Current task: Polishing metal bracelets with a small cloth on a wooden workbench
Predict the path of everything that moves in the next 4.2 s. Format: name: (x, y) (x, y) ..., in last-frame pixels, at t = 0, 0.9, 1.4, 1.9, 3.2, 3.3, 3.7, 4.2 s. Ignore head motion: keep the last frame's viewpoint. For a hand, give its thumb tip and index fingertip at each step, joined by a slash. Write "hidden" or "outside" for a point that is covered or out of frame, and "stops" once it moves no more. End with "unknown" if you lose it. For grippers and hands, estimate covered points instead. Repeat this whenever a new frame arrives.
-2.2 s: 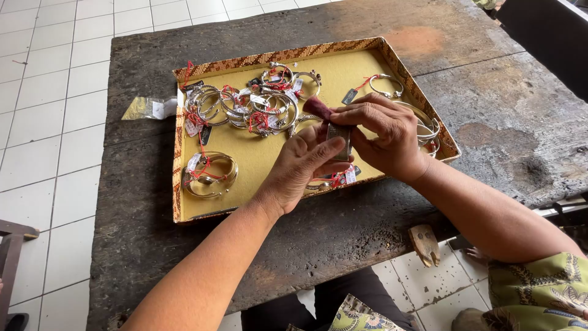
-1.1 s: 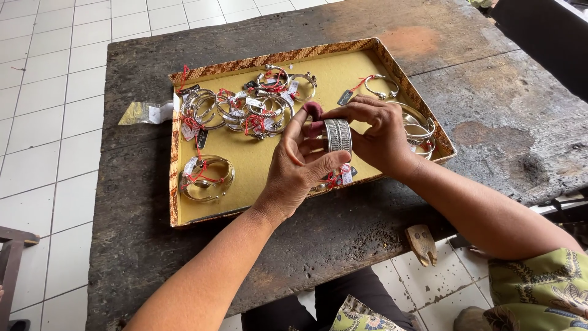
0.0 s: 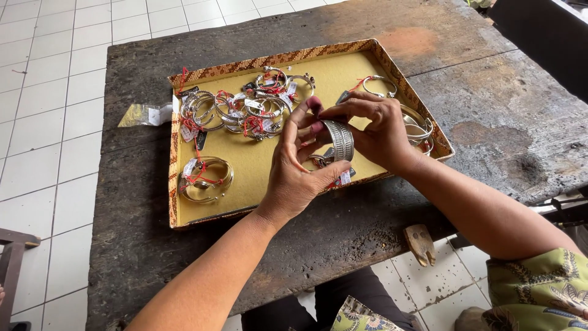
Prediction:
wide patterned silver cuff bracelet: (338, 142) (336, 145) (308, 154) (315, 171) (280, 139) (274, 135) (275, 124) (286, 125)
small maroon polishing cloth: (316, 116) (315, 110) (314, 131) (334, 172) (285, 164) (276, 162) (282, 145) (290, 143)
left hand: (353, 165)/(312, 101) (340, 147)/(329, 117) (297, 125)/(323, 127) (309, 124)/(332, 119) (252, 109)/(287, 118) (247, 110)/(283, 117) (246, 107)/(272, 112) (259, 109)/(279, 115)
right hand: (325, 120)/(324, 115) (330, 121)/(328, 118) (315, 139)/(310, 134) (330, 168)/(328, 164) (288, 162)/(296, 159) (276, 152)/(290, 159) (280, 130)/(285, 141) (279, 137)/(300, 148)

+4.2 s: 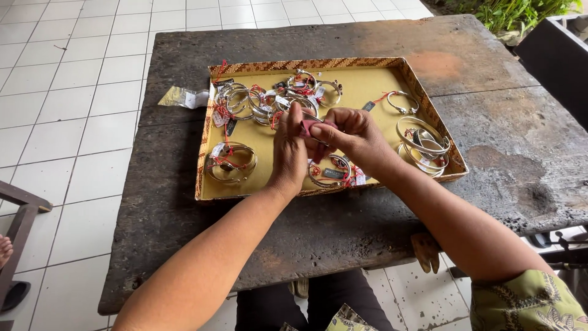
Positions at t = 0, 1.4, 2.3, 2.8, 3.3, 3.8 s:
small maroon polishing cloth: (314, 138) (323, 131) stops
left hand: (290, 104)/(305, 114) (281, 103)/(299, 97) stops
right hand: (305, 131)/(323, 144) (314, 137)/(317, 133) (321, 124)/(317, 127) (314, 134)/(317, 140) (315, 133)/(320, 140) (313, 141)/(314, 143)

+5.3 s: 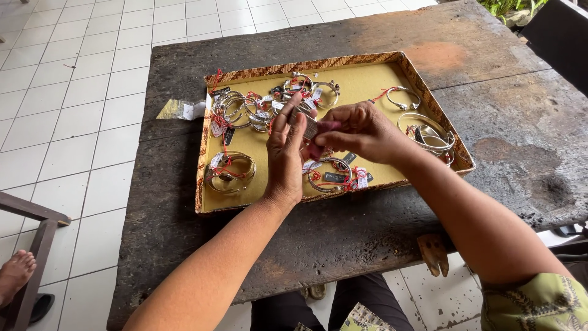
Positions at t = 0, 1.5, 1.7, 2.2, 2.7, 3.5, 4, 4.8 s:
wide patterned silver cuff bracelet: (306, 124) (310, 117) (311, 120) (316, 119) (319, 117) (319, 120) (318, 123) (365, 98)
small maroon polishing cloth: (322, 135) (324, 133) (324, 133) (328, 128) (338, 118) (314, 124) (320, 105) (365, 86)
left hand: (300, 115)/(298, 95) (311, 118)/(319, 109) (299, 114)/(309, 104) (305, 116)/(311, 106) (310, 119)/(315, 105) (329, 129)/(330, 129) (317, 126)/(318, 124) (271, 103)/(275, 103)
right hand: (308, 146)/(312, 148) (316, 137)/(322, 140) (305, 143)/(312, 146) (309, 140)/(316, 141) (331, 119)/(328, 125) (320, 119)/(300, 108) (331, 101)/(308, 95) (366, 89)/(374, 95)

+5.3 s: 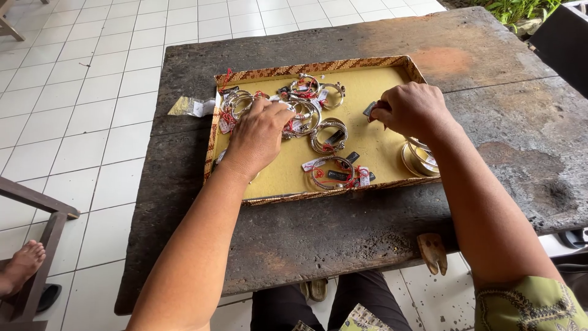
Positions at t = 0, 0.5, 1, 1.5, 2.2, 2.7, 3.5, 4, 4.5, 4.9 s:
wide patterned silver cuff bracelet: (377, 103) (384, 108) (391, 113) stops
small maroon polishing cloth: (377, 110) (375, 117) (372, 102) (383, 56) (357, 75) (340, 92) (350, 101) (335, 95) (331, 96) (328, 97)
smooth silver bangle with red string: hidden hidden (296, 110) (305, 84) (321, 100) (328, 102) (338, 106) (337, 111) (336, 115) (335, 117)
left hand: (280, 126)/(292, 119) (299, 137)/(306, 135) (295, 119)/(294, 122) (292, 97)/(295, 102) (313, 108)/(322, 115) (328, 124)/(336, 134) (333, 127)/(341, 138) (332, 126)/(342, 138) (332, 128)/(341, 139) (320, 121)/(329, 139)
right hand: (378, 114)/(388, 113) (374, 120)/(387, 116) (378, 105)/(387, 105) (395, 51)/(379, 50) (366, 75)/(358, 58) (341, 115)/(321, 108) (355, 101)/(339, 75) (333, 118)/(320, 118) (348, 98)/(336, 91) (336, 126)/(306, 118)

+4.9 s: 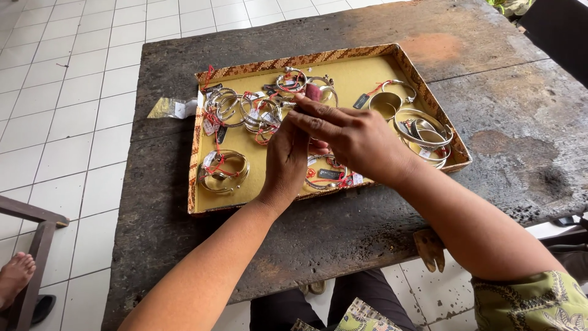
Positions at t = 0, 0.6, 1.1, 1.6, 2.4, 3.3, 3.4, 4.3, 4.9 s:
small maroon polishing cloth: (313, 94) (324, 103) (331, 109) (331, 107) (330, 104) (323, 101) (322, 97) (327, 103) (329, 107)
smooth silver bangle with red string: (323, 114) (322, 118) (321, 108) (317, 120) (312, 108) (337, 112) (329, 104) (315, 118) (319, 108)
left hand: (306, 120)/(317, 137) (319, 128)/(323, 139) (317, 124)/(327, 136) (319, 128)/(326, 140) (302, 117)/(316, 130) (329, 134)/(334, 142) (320, 126)/(331, 138) (311, 124)/(319, 138) (310, 123)/(322, 140)
right hand: (324, 124)/(291, 117) (328, 101)/(317, 97) (332, 98)/(324, 87) (321, 109)/(310, 102) (329, 96)/(318, 87) (317, 96)/(315, 103) (317, 96)/(317, 101) (316, 110)/(315, 106) (327, 100)/(325, 90)

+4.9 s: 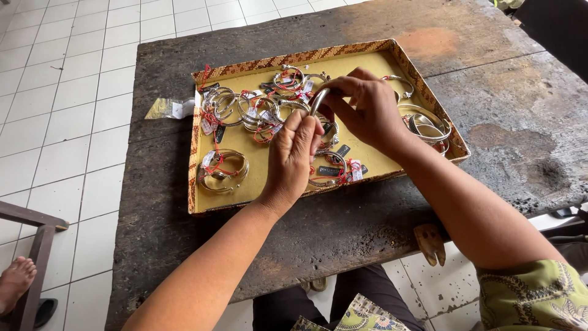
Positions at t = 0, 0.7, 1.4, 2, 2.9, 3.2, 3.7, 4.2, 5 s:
small maroon polishing cloth: (328, 104) (314, 115) (344, 80) (333, 87) (321, 100) (318, 107) (328, 99) (323, 104) (325, 107)
smooth silver bangle with red string: (318, 105) (306, 114) (329, 72) (321, 77) (328, 115) (325, 115) (322, 124) (319, 120) (322, 127)
left hand: (310, 120)/(322, 137) (284, 99)/(298, 106) (286, 127)/(292, 95) (306, 115)/(312, 103) (326, 136)/(324, 130) (317, 132)/(313, 128) (329, 141)/(329, 143) (321, 137)/(320, 134) (327, 139)/(329, 136)
right hand: (326, 97)/(324, 87) (317, 107)/(315, 107) (344, 67)/(337, 76) (333, 84)/(325, 84) (325, 99)/(318, 90) (309, 115)/(303, 112) (327, 94)/(320, 88) (316, 110)/(308, 105) (322, 103)/(310, 99)

